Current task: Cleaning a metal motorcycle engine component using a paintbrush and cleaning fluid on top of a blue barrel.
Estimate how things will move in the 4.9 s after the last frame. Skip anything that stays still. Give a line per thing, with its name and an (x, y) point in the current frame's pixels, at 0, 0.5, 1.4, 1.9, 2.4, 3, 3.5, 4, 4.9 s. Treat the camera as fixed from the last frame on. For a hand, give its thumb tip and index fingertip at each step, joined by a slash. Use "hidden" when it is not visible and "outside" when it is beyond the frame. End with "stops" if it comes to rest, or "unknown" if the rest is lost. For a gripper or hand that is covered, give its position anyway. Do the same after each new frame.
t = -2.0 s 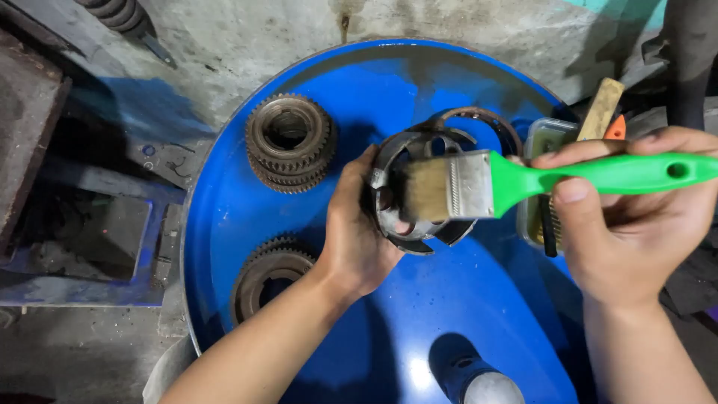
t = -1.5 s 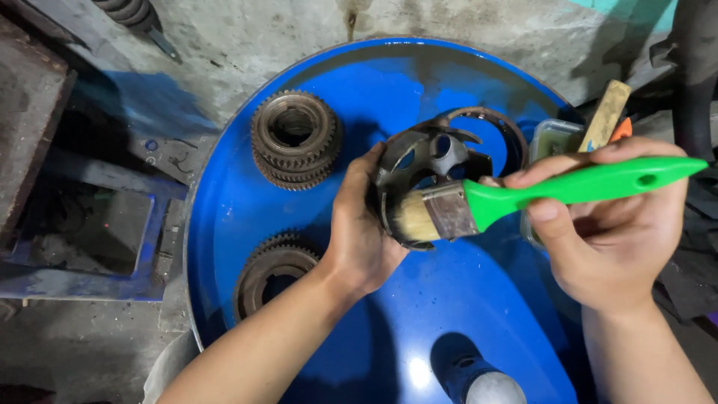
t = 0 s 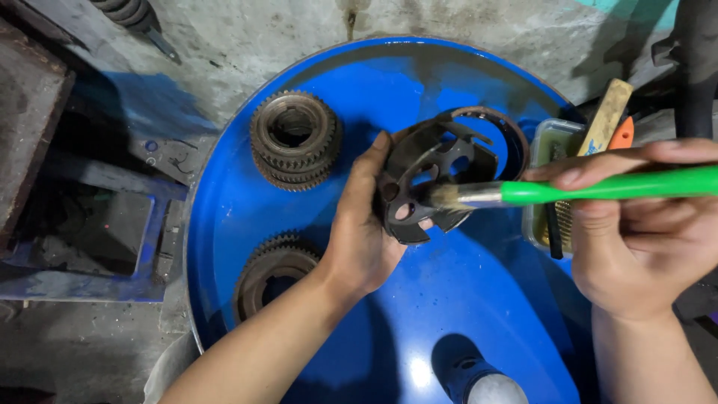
green-handled paintbrush: (559, 191) (558, 206) (533, 215) (522, 238) (517, 230) (514, 248) (535, 224) (543, 211) (550, 166)
perforated metal clutch basket: (432, 182) (429, 182) (410, 171) (417, 172) stops
left hand: (380, 141)/(435, 148) (376, 131)/(444, 129) (367, 128)/(433, 126) (370, 129)/(430, 131) (368, 129)/(424, 130) (368, 128)/(422, 131) (371, 133)/(427, 133) (372, 131)/(420, 146) (361, 129)/(426, 124)
right hand: (593, 193)/(647, 164) (589, 210)/(642, 202) (520, 226)/(549, 210) (501, 262)/(553, 218) (504, 251)/(540, 225) (529, 257)/(521, 224) (515, 240)/(573, 225) (518, 224)/(624, 221) (562, 178)/(644, 125)

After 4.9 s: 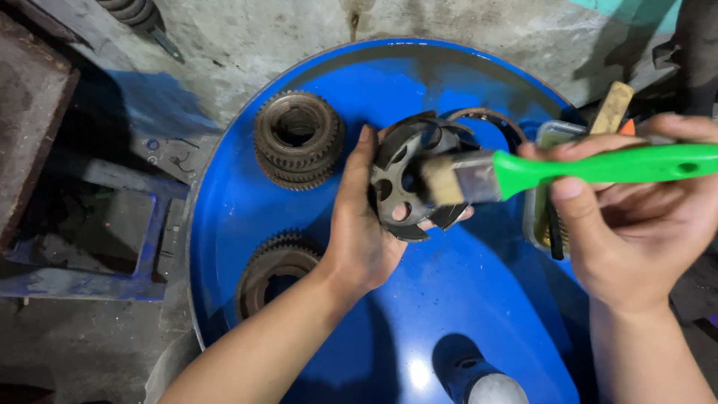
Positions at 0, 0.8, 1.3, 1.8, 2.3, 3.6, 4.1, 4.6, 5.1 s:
green-handled paintbrush: (555, 171) (545, 188) (531, 230) (524, 235) (543, 217) (535, 185) (539, 186) (548, 183) (552, 185)
left hand: (367, 132)/(432, 128) (367, 134)/(425, 127) (371, 137)/(419, 133) (366, 134)/(418, 122) (374, 134)/(423, 130) (364, 134)/(421, 123) stops
right hand: (567, 182)/(649, 131) (557, 197)/(654, 130) (529, 248)/(643, 202) (513, 264)/(575, 252) (540, 227)/(646, 197) (543, 195)/(606, 164) (534, 195)/(602, 167) (553, 187)/(631, 151) (561, 183)/(658, 131)

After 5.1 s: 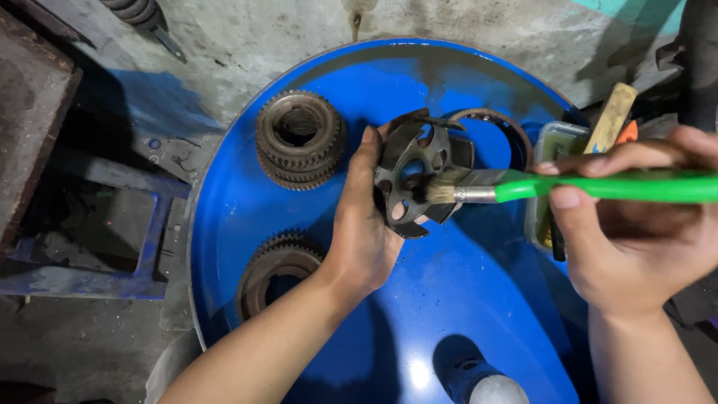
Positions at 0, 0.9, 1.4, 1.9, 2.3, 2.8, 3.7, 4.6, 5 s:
green-handled paintbrush: (556, 187) (561, 196) (561, 200) (564, 207) (540, 230) (536, 235) (548, 219) (555, 186) (558, 187)
left hand: (368, 136)/(420, 126) (369, 135)/(421, 134) (368, 136)/(417, 133) (375, 138)/(423, 127) (372, 137)/(408, 145) (373, 138)/(420, 146) (374, 136)/(421, 136) (376, 137)/(429, 129) (376, 137)/(432, 133)
right hand: (565, 186)/(664, 134) (568, 196)/(667, 154) (572, 200)/(673, 160) (552, 222)/(695, 181) (535, 250)/(651, 193) (537, 262)/(651, 219) (555, 235)/(639, 197) (567, 197)/(633, 156) (576, 193)/(640, 155)

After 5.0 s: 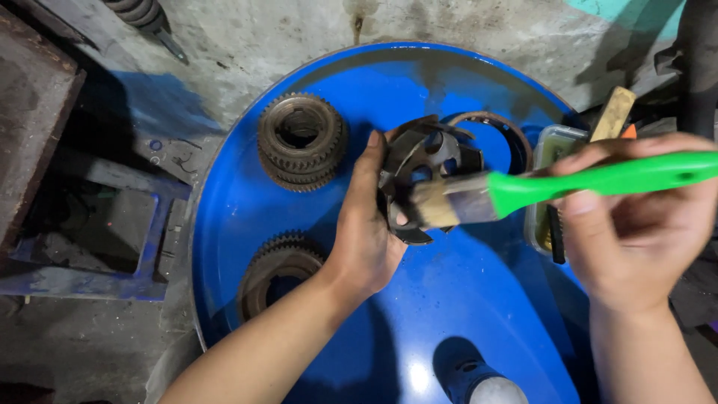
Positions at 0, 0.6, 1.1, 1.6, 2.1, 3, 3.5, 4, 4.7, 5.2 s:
green-handled paintbrush: (555, 187) (556, 181) (556, 184) (559, 183) (563, 186) (542, 189) (540, 206) (556, 207) (545, 194) (577, 192)
right hand: (573, 194)/(636, 155) (573, 187)/(644, 147) (571, 194)/(638, 165) (576, 190)/(642, 164) (584, 196)/(668, 149) (551, 197)/(710, 137) (541, 210)/(668, 162) (565, 207)/outside (555, 195)/(694, 140) (595, 203)/(707, 191)

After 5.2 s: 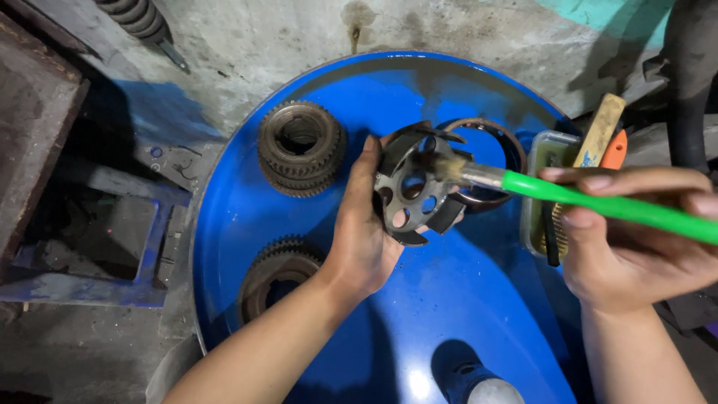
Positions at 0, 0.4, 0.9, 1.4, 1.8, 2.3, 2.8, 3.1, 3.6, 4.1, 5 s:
green-handled paintbrush: (565, 194) (523, 251) (543, 244) (536, 222) (528, 229) (558, 217) (567, 190) (554, 197) (562, 185) (577, 181) (569, 197)
left hand: (369, 139)/(433, 134) (363, 151)/(409, 145) (369, 137)/(437, 123) (382, 148)/(458, 164) (381, 145)/(462, 153) (374, 143)/(461, 149) (362, 136)/(457, 142) (362, 137)/(454, 147) (366, 142)/(437, 126) (369, 144)/(445, 143) (365, 144)/(444, 144)
right hand: (583, 205)/(684, 192) (535, 286)/(592, 293) (554, 270)/(631, 278) (538, 249)/(616, 262) (534, 265)/(619, 267) (565, 232)/(657, 229) (606, 201)/(709, 126) (591, 207)/(664, 161) (607, 199)/(709, 129) (623, 198)/(640, 183) (613, 209)/(690, 163)

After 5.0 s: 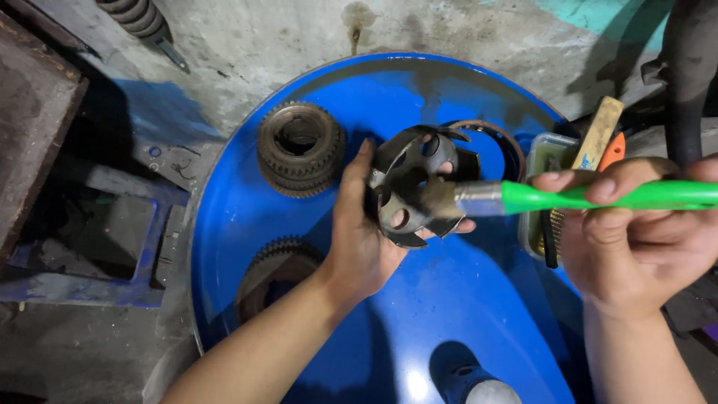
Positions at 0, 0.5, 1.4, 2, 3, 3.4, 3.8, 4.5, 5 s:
green-handled paintbrush: (567, 199) (563, 205) (527, 236) (513, 251) (523, 242) (516, 270) (540, 227) (536, 210) (539, 200)
left hand: (365, 145)/(443, 145) (376, 145)/(448, 153) (364, 140)/(434, 146) (373, 143)/(438, 144) (373, 143)/(424, 145) (368, 143)/(426, 139) (371, 144)/(429, 132) (370, 141)/(432, 139) (370, 142)/(443, 145)
right hand: (610, 210)/(686, 165) (608, 212)/(690, 187) (526, 287)/(585, 283) (561, 293)/(521, 250) (517, 292)/(577, 301) (527, 312)/(610, 302) (539, 266)/(624, 268) (560, 215)/(625, 196) (561, 201)/(611, 171)

